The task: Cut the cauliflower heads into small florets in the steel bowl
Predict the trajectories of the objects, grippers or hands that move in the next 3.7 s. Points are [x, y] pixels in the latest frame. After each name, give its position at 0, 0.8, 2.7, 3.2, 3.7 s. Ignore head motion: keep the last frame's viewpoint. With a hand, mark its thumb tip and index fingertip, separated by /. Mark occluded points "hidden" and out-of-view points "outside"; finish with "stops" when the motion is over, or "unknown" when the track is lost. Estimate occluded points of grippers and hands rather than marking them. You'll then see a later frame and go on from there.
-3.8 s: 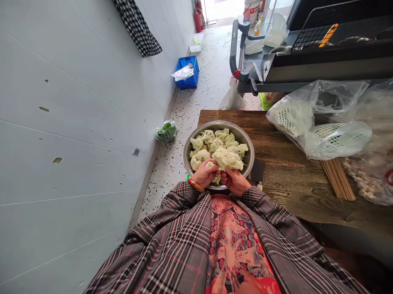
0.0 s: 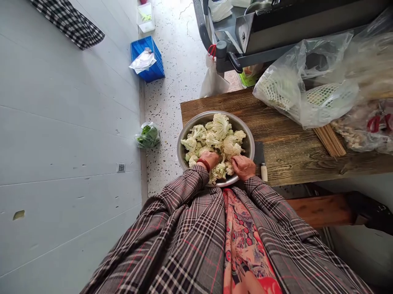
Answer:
clear plastic bag: [307, 83] [307, 83] [299, 82] [292, 96] [301, 107]
right hand: [233, 160]/[232, 160] [233, 163]/[232, 161] [291, 103]/[302, 87] [283, 123]/[277, 116] [313, 135]/[299, 131]

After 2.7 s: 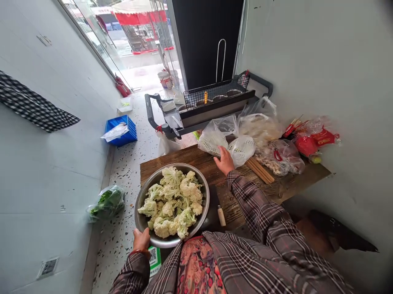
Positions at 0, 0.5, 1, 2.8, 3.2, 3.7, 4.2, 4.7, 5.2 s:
cleaver with pale wooden handle: [217, 204] [217, 204] [217, 204] hidden hidden [222, 212] [229, 200] [196, 209] [185, 229]
clear plastic bag: [225, 141] [225, 149] [227, 158] [231, 148] stops
cauliflower piece with pale stalk: hidden hidden [191, 192] [187, 197] [177, 212] [169, 214] [169, 217] [176, 223] [171, 224]
right hand: [216, 158]/[219, 148] [220, 170]/[215, 166] [232, 178]/[225, 176] [193, 192]/[185, 201] [184, 206]/[175, 220] [218, 212]/[223, 208] [225, 209]/[227, 207] [196, 216]/[189, 211] [194, 222]/[183, 221]

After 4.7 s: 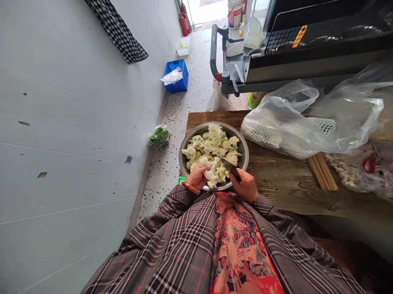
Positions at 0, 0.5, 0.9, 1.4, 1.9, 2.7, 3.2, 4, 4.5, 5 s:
cleaver with pale wooden handle: [231, 169] [215, 180] [222, 176] [231, 162] [228, 152] [236, 148] [220, 157] [231, 155] [237, 152] [222, 151]
cauliflower piece with pale stalk: [211, 171] [207, 171] [211, 178] [215, 177] [216, 180] [200, 173] [210, 169] [215, 169] [214, 170] [208, 171]
left hand: [214, 167]/[215, 162] [216, 171]/[217, 170] [213, 173]/[214, 168] [218, 176]/[219, 169] [221, 182]/[220, 174] [200, 173]/[202, 161] [213, 172]/[211, 163] [216, 176]/[216, 167] [217, 178]/[215, 168] [208, 174]/[205, 161]
right hand: [231, 176]/[227, 168] [227, 179]/[217, 173] [229, 178]/[224, 174] [230, 169]/[229, 172] [219, 164]/[221, 165] [231, 157]/[228, 155] [212, 171]/[215, 165] [219, 167]/[222, 167] [224, 161]/[223, 165] [213, 164]/[216, 164]

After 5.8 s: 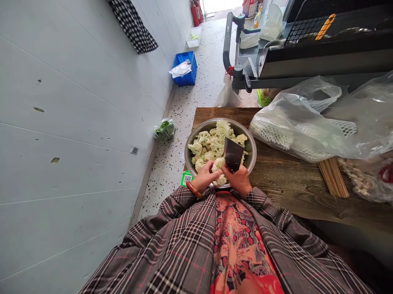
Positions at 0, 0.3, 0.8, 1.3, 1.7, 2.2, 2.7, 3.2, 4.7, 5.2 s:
cleaver with pale wooden handle: [233, 156] [233, 157] [236, 154] [243, 149] [232, 151] [243, 153] [246, 154] [248, 158] [227, 167] [225, 167]
cauliflower piece with pale stalk: [219, 167] [219, 168] [221, 166] [220, 169] [215, 170] [222, 161] [223, 158] [211, 159] [213, 161] [215, 163]
left hand: [223, 172]/[220, 168] [223, 174]/[221, 171] [224, 172]/[221, 172] [221, 169]/[218, 163] [214, 163]/[216, 155] [212, 151]/[215, 150] [223, 163]/[221, 155] [217, 163]/[213, 152] [216, 161]/[214, 154] [218, 164]/[218, 157]
right hand: [222, 168]/[225, 168] [222, 170]/[225, 169] [223, 165]/[227, 167] [230, 159]/[232, 158] [221, 165]/[221, 164] [225, 164]/[225, 166] [225, 162]/[227, 164] [237, 158]/[236, 159] [228, 175]/[222, 167] [227, 175]/[221, 164]

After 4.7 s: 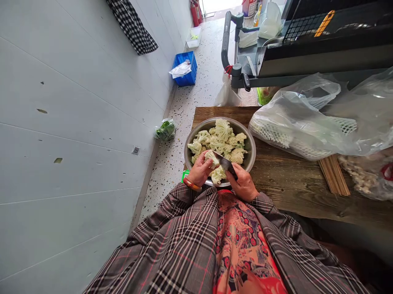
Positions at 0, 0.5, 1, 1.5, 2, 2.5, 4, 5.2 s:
cleaver with pale wooden handle: [225, 165] [224, 165] [222, 164] [231, 156] [230, 156] [229, 155] [218, 163] [217, 163]
left hand: [214, 159]/[213, 152] [216, 162]/[216, 155] [219, 167]/[214, 155] [215, 164]/[210, 156] [218, 167]/[212, 156] [210, 162]/[207, 153] [216, 167]/[212, 154] [219, 170]/[215, 156]
right hand: [226, 173]/[220, 166] [225, 173]/[219, 162] [222, 169]/[217, 161] [229, 163]/[227, 170] [229, 162]/[227, 169] [226, 162]/[225, 169] [220, 171]/[216, 172] [219, 170]/[217, 171]

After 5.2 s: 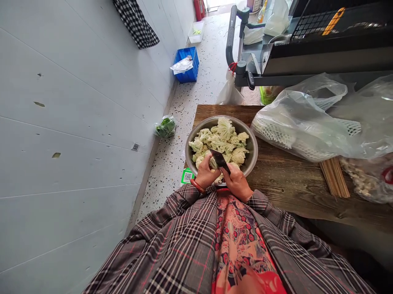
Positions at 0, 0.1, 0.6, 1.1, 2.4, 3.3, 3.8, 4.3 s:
cleaver with pale wooden handle: [220, 162] [223, 161] [227, 151] [244, 155] [234, 153] [238, 149] [236, 155] [250, 148]
cauliflower piece with pale stalk: [213, 163] [213, 161] [198, 154] hidden hidden hidden hidden hidden
cauliflower piece with green stalk: hidden hidden hidden hidden [213, 156] [206, 159] [218, 152] [227, 150]
left hand: [221, 169]/[218, 155] [219, 168]/[217, 156] [202, 151]/[198, 148] [206, 168]/[210, 163] [206, 160]/[205, 158] [201, 158]/[200, 157] [215, 156]/[214, 155] [224, 159]/[219, 154]
right hand: [222, 169]/[219, 170] [224, 167]/[222, 170] [227, 159]/[226, 163] [240, 160]/[235, 162] [226, 160]/[227, 160] [230, 160]/[233, 154] [232, 154]/[222, 160] [229, 159]/[231, 155]

